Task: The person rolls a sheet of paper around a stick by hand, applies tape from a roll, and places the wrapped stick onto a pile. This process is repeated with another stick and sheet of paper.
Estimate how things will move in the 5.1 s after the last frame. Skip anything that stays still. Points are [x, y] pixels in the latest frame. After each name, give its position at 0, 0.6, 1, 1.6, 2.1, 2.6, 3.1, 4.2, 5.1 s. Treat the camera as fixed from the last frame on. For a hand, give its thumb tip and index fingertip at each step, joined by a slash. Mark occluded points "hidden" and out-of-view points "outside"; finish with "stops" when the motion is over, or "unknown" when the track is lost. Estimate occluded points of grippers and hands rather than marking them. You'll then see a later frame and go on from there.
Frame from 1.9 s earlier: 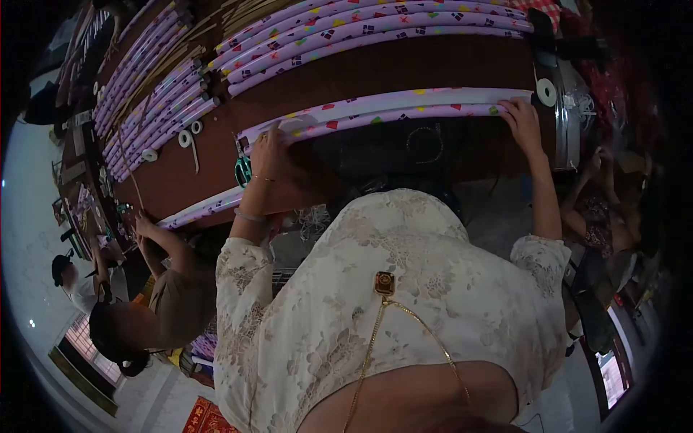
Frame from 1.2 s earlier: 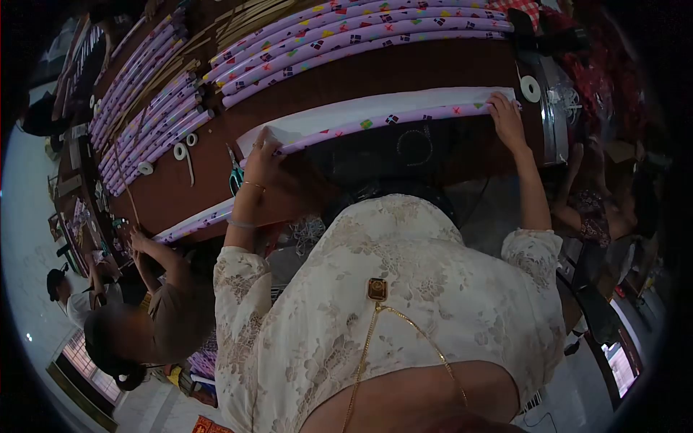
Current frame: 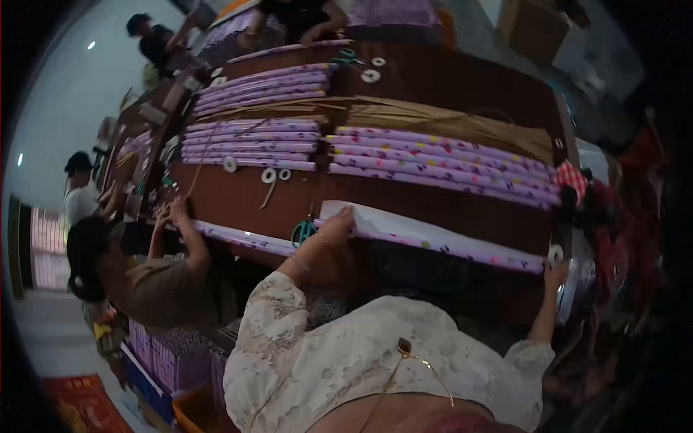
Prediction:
purple patterned wrapping paper roll: [442, 242] [432, 233] [424, 235] [414, 234] [414, 237] [416, 236] [415, 240] [417, 242] [422, 247]
white tape roll: [556, 255] [492, 223] [389, 211] [387, 215] [386, 218] [376, 212] [374, 210] [380, 212] [456, 235]
left hand: [351, 236]/[354, 226] [353, 234]/[352, 227] [352, 234]/[351, 225] [351, 216]/[350, 211] [355, 213]/[353, 211] [331, 207]/[328, 206] [327, 201]/[323, 203] stops
right hand: [548, 259]/[558, 256] [504, 224]/[490, 213] [387, 215]/[388, 217] [386, 217]/[386, 220] [382, 219]/[384, 224] [363, 215]/[374, 212] [363, 212]/[370, 211] [369, 212]/[378, 215] [449, 233]/[456, 235]

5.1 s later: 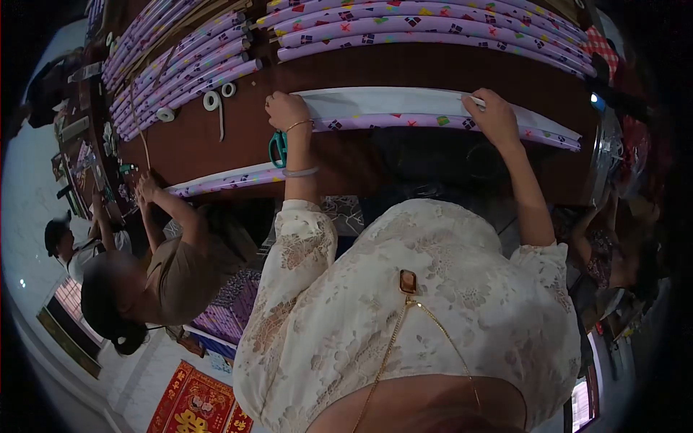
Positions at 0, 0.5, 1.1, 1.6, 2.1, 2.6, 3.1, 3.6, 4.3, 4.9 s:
white tape roll: [476, 103] [473, 105] [471, 98] [466, 95] hidden hidden hidden hidden hidden [451, 90]
left hand: [288, 95]/[282, 98] [290, 95]/[283, 100] [292, 96]/[286, 99] [291, 95]/[286, 99] [294, 93]/[283, 95] [294, 91]/[279, 102] [276, 94]/[268, 92] [379, 82]/[380, 76] [291, 84]/[284, 79] [427, 82]/[411, 77]
right hand: [466, 100]/[475, 99] [464, 103]/[480, 97] [464, 99]/[477, 90] [467, 93]/[472, 85] [469, 88]/[469, 84] [460, 84]/[461, 80] [455, 82]/[455, 75] [455, 80]/[455, 76] [457, 83]/[459, 78] [456, 83]/[461, 79]

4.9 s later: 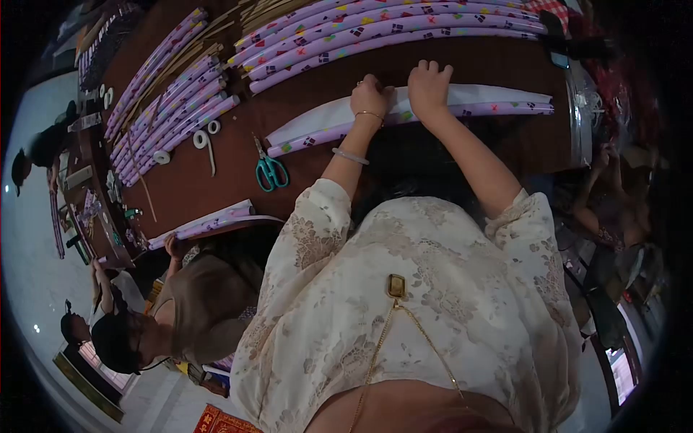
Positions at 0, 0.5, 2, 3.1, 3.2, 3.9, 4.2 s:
purple patterned wrapping paper roll: [403, 113] [404, 112] [419, 119] [428, 120] stops
white tape roll: [416, 90] [440, 90] [517, 101] [519, 100] [517, 100] [513, 99] [524, 101]
left hand: [392, 88]/[377, 87] [390, 92]/[375, 93] [386, 98]/[408, 86] [400, 101]/[425, 100] [401, 101]/[424, 100] [448, 97]/[460, 94] [478, 99]/[487, 98]
right hand: [420, 82]/[423, 77] [432, 98]/[447, 81] [509, 99]/[525, 95] stops

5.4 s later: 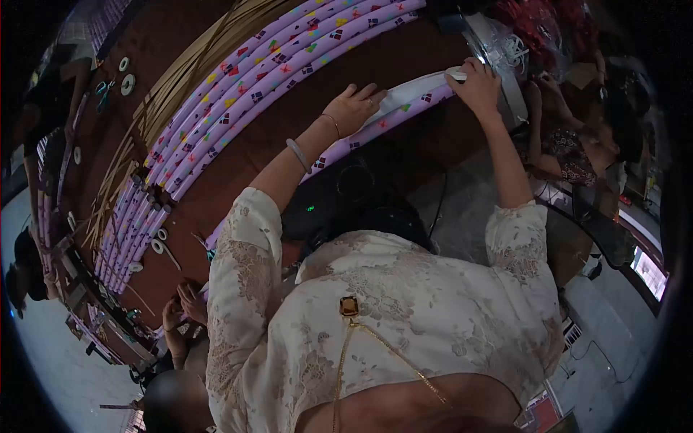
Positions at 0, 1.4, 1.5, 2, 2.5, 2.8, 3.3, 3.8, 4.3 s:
white tape roll: [458, 75] [462, 91] [466, 92] [466, 92] [466, 92] [466, 92] [466, 90] [482, 77] [481, 71]
left hand: [364, 113]/[375, 104] [378, 111]/[380, 106] stops
right hand: [449, 77]/[464, 72] [459, 71]/[464, 68] [452, 70]/[453, 64] [445, 68]/[445, 67] [448, 70]/[447, 61] [449, 65]/[445, 57] [464, 109]/[472, 94] [477, 79]/[484, 74] [471, 74]/[483, 71]

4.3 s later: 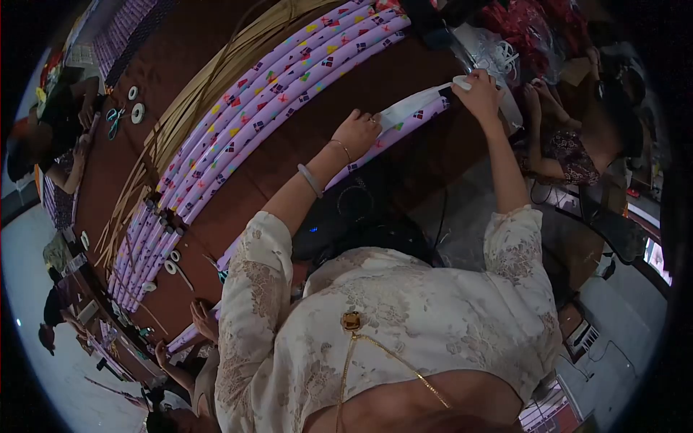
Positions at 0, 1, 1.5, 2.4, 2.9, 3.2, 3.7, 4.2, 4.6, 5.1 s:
purple patterned wrapping paper roll: [335, 178] [335, 179] [337, 178] [341, 175] [341, 174] [342, 172] [342, 170] [345, 169] [353, 168] [363, 159]
left hand: [369, 135]/[373, 129] [368, 137]/[373, 129] [379, 130]/[384, 121] [380, 124]/[387, 114] [379, 124]/[388, 113] [388, 125]/[396, 114] [399, 119]/[404, 112] [403, 109]/[411, 98] [416, 102]/[416, 94] [429, 86]/[425, 84]
right hand: [454, 88]/[466, 84] [449, 82]/[462, 79] [449, 82]/[462, 79] [444, 79]/[455, 75] [445, 79]/[455, 75] [446, 76]/[455, 70] [446, 77]/[454, 70] [449, 79]/[458, 73] [447, 81]/[458, 75] [446, 81]/[459, 79]

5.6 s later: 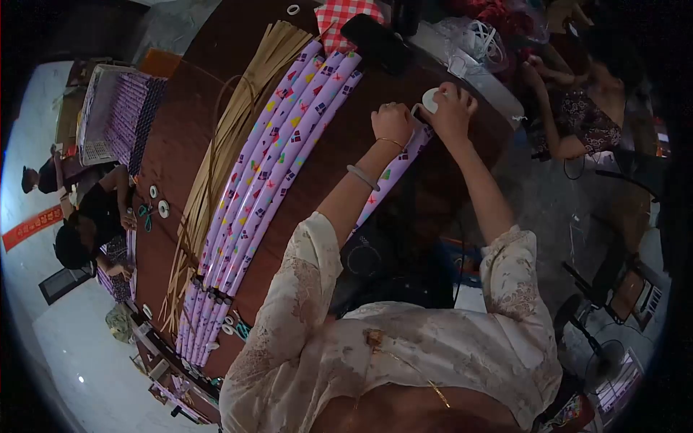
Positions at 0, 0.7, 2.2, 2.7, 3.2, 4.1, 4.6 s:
purple patterned wrapping paper roll: [362, 214] [366, 214] [342, 224] [344, 226] [313, 256] [310, 268] [319, 255]
white tape roll: [433, 101] [437, 105] hidden hidden hidden [406, 152] [406, 152]
left hand: [407, 114]/[404, 114] [404, 114]/[404, 115] [411, 121]/[404, 120] [420, 118]/[411, 103] [401, 177]/[395, 162] [303, 300]/[299, 294] [293, 276]/[287, 268]
right hand: [424, 104]/[437, 101] [427, 111]/[438, 106] [422, 110]/[417, 105] [416, 107]/[413, 99] [412, 99]/[409, 77] [343, 220]/[340, 212] [338, 210]/[334, 205]

